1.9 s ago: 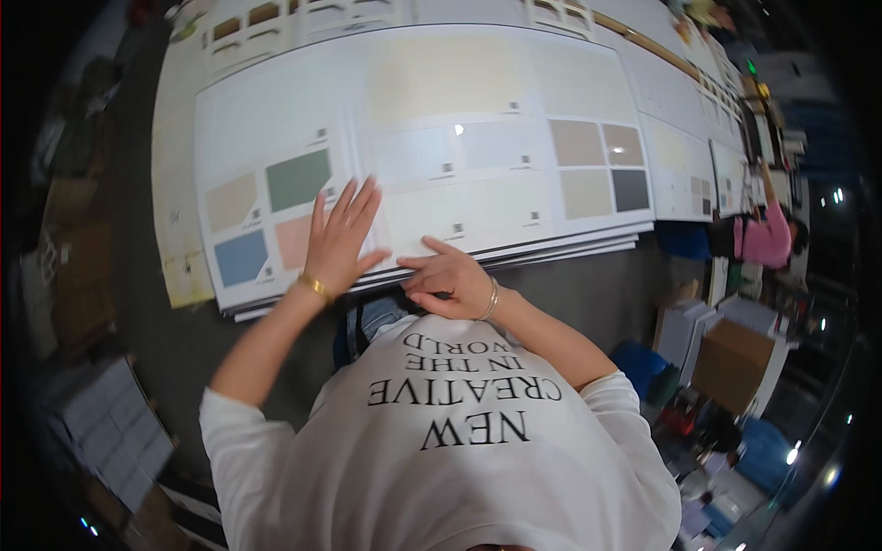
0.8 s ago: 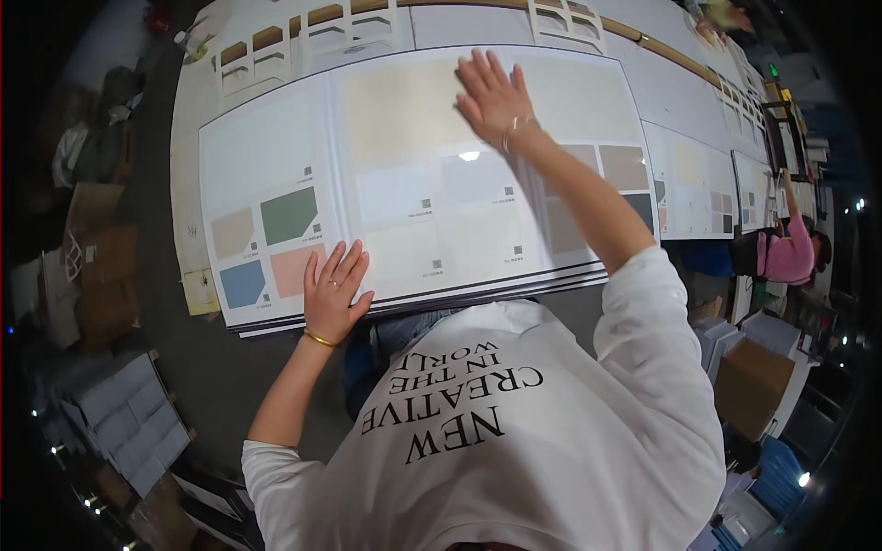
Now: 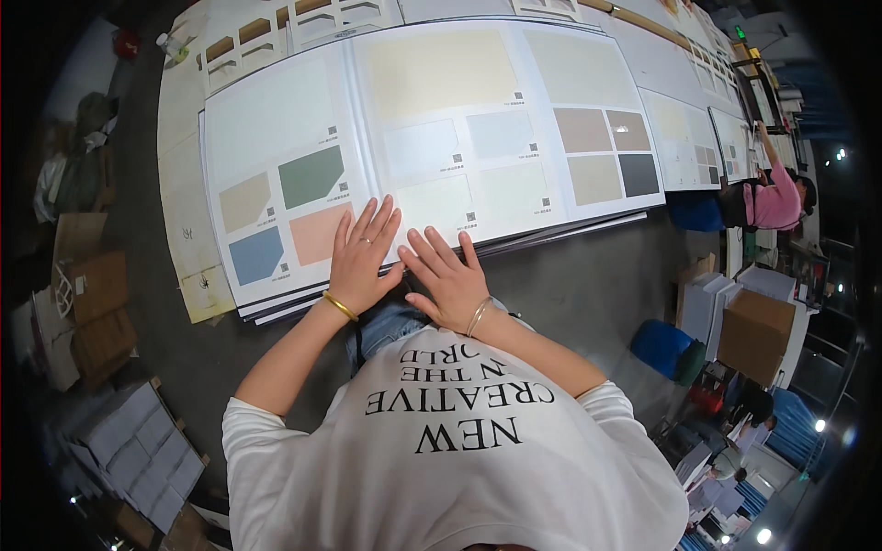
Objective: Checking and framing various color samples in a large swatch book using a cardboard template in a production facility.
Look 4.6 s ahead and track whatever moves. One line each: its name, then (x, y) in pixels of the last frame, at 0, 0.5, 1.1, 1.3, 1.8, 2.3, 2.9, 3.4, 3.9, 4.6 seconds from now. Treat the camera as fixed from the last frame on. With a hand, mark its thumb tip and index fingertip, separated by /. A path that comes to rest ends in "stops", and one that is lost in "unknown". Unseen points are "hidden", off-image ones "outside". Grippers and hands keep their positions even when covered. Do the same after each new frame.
large three-panel color swatch board: (438, 145) (434, 137) (440, 122) (495, 144) (585, 146) (662, 163) (668, 157) (676, 144) (685, 140) (685, 140)
white cardboard frame with five windows: (338, 19) (338, 19) (338, 19) (338, 19) (338, 19) (338, 19) (338, 19) (338, 19) (338, 19) (348, 35)
left hand: (400, 261)/(401, 213) (241, 246)/(212, 230) (221, 245)/(202, 242) (264, 240)/(245, 228) (414, 192)/(415, 185) (639, 172)/(632, 166) (643, 205)/(647, 193) (488, 221)/(482, 203) (299, 195)/(298, 185) (335, 51)/(330, 35)
right hand: (408, 298)/(402, 249) (551, 204)/(548, 191) (648, 189)/(647, 194) (694, 209)/(694, 208) (669, 212)/(666, 209) (670, 208)/(659, 198) (641, 202)/(633, 200) (658, 172)/(664, 174) (563, 150)/(577, 119) (493, 223)/(521, 181)

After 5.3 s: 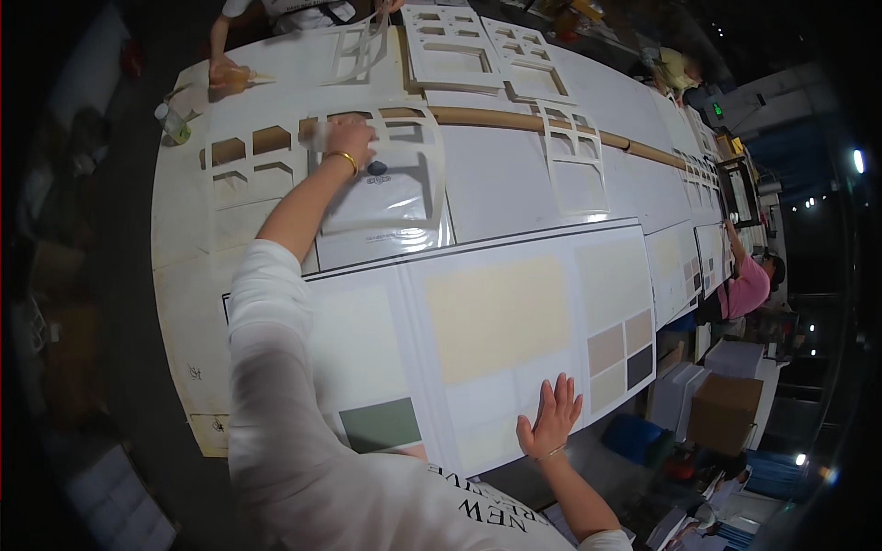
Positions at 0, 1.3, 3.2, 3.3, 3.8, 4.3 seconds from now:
white cardboard frame with five windows: (382, 158) (520, 483) (352, 504) (347, 489) (347, 424) (337, 417)
left hand: (371, 155)/(371, 143) (299, 475)/(359, 402) unknown
right hand: (521, 416)/(549, 381) (595, 416)/(597, 448) (416, 454)/(408, 458) (417, 458)/(408, 462) (411, 478)/(399, 481) (401, 482)/(387, 482)

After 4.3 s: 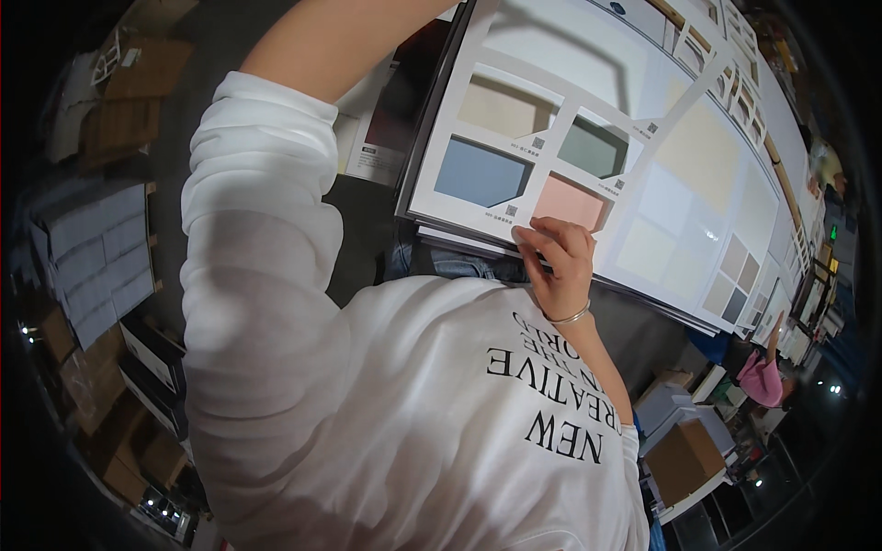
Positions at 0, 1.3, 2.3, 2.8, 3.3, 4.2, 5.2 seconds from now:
left hand: outside outside outside outside outside outside (582, 4)/outside

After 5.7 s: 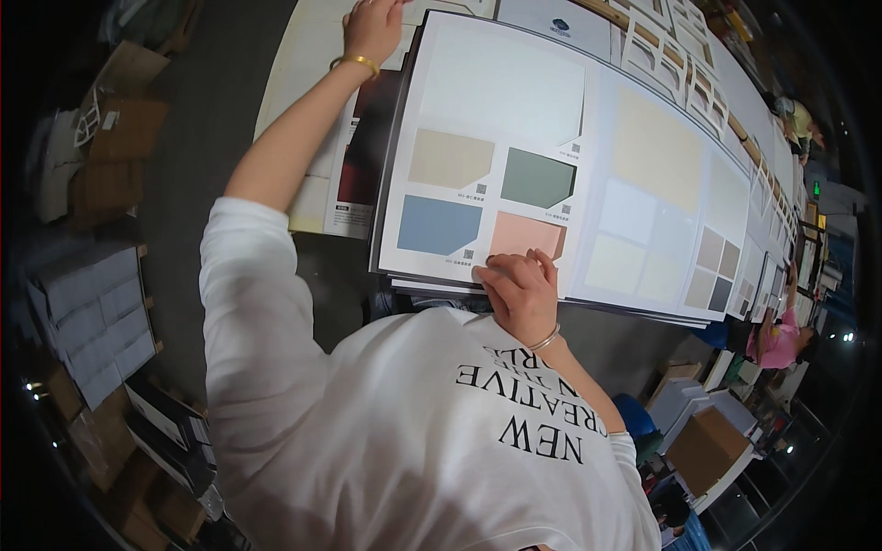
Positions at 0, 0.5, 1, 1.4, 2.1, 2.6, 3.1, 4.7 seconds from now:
left hand: (398, 5)/outside (427, 49)/(436, 27) unknown
right hand: (493, 281)/(484, 271) (480, 268)/(497, 212) (453, 73)/(479, 40) (559, 90)/(581, 62) unknown

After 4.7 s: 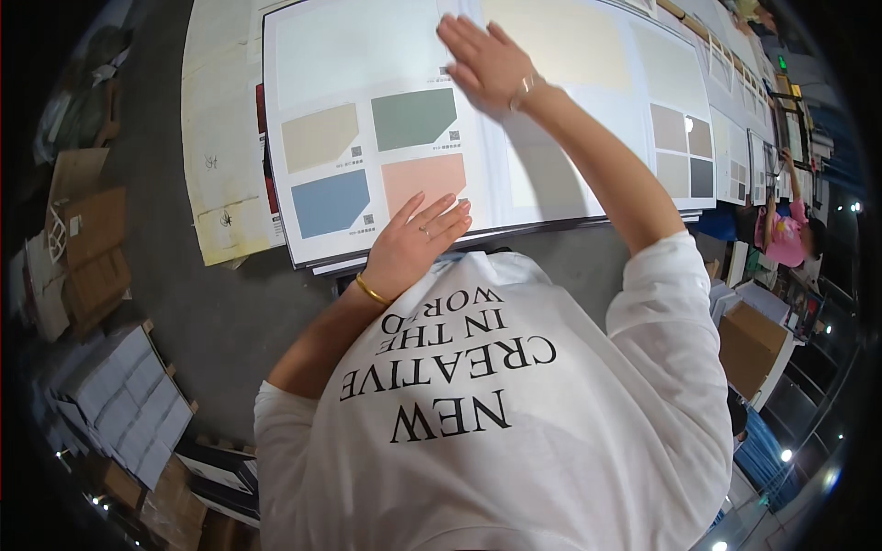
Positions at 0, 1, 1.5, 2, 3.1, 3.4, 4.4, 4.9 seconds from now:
white cardboard frame with five windows: outside outside outside (625, 8) outside (756, 18) (654, 109) (681, 112)
left hand: (443, 239)/(466, 218) (562, 239)/(571, 218) (607, 222)/(610, 190) (602, 239)/(607, 209) (648, 171)/(660, 155) unknown
right hand: (456, 73)/(445, 34) (696, 125)/(699, 111) (645, 63)/(644, 66) (626, 66)/(625, 51) unknown

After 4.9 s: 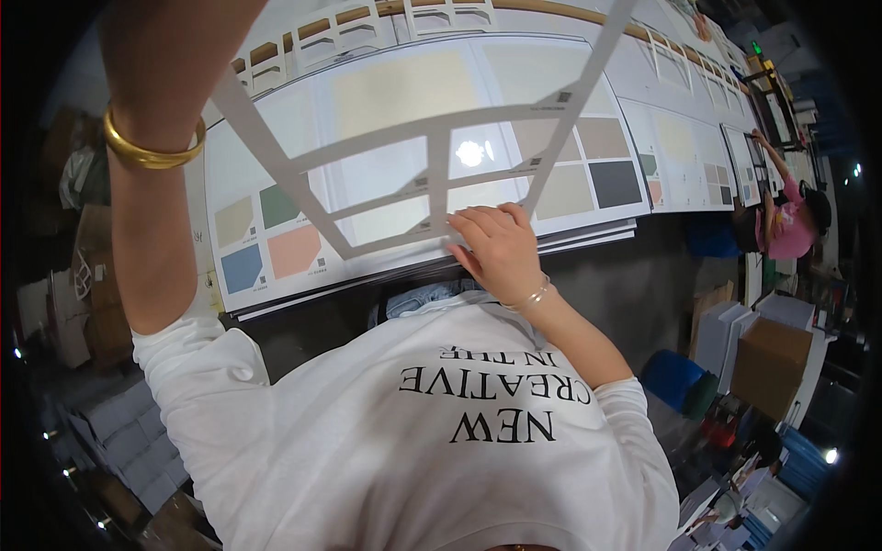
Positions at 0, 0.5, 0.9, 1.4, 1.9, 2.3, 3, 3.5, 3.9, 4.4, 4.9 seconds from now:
white cardboard frame with five windows: (434, 117) (385, 128) (385, 132) (383, 135) (388, 136) (390, 137) (403, 135) stops
left hand: outside outside (325, 30)/(326, 14) (330, 34)/(330, 19) (336, 36)/(336, 22) (339, 37)/(338, 22) (361, 34)/(355, 25) (360, 38)/(354, 30) (359, 41)/(354, 33) stops
right hand: (459, 245)/(455, 219) (443, 259)/(437, 242) (447, 255)/(438, 237) (444, 258)/(435, 240) (445, 259)/(435, 240) (443, 261)/(436, 240) (463, 259)/(445, 238) (469, 260)/(447, 236) (468, 259)/(448, 238) (468, 254)/(451, 235) (469, 256)/(454, 242)

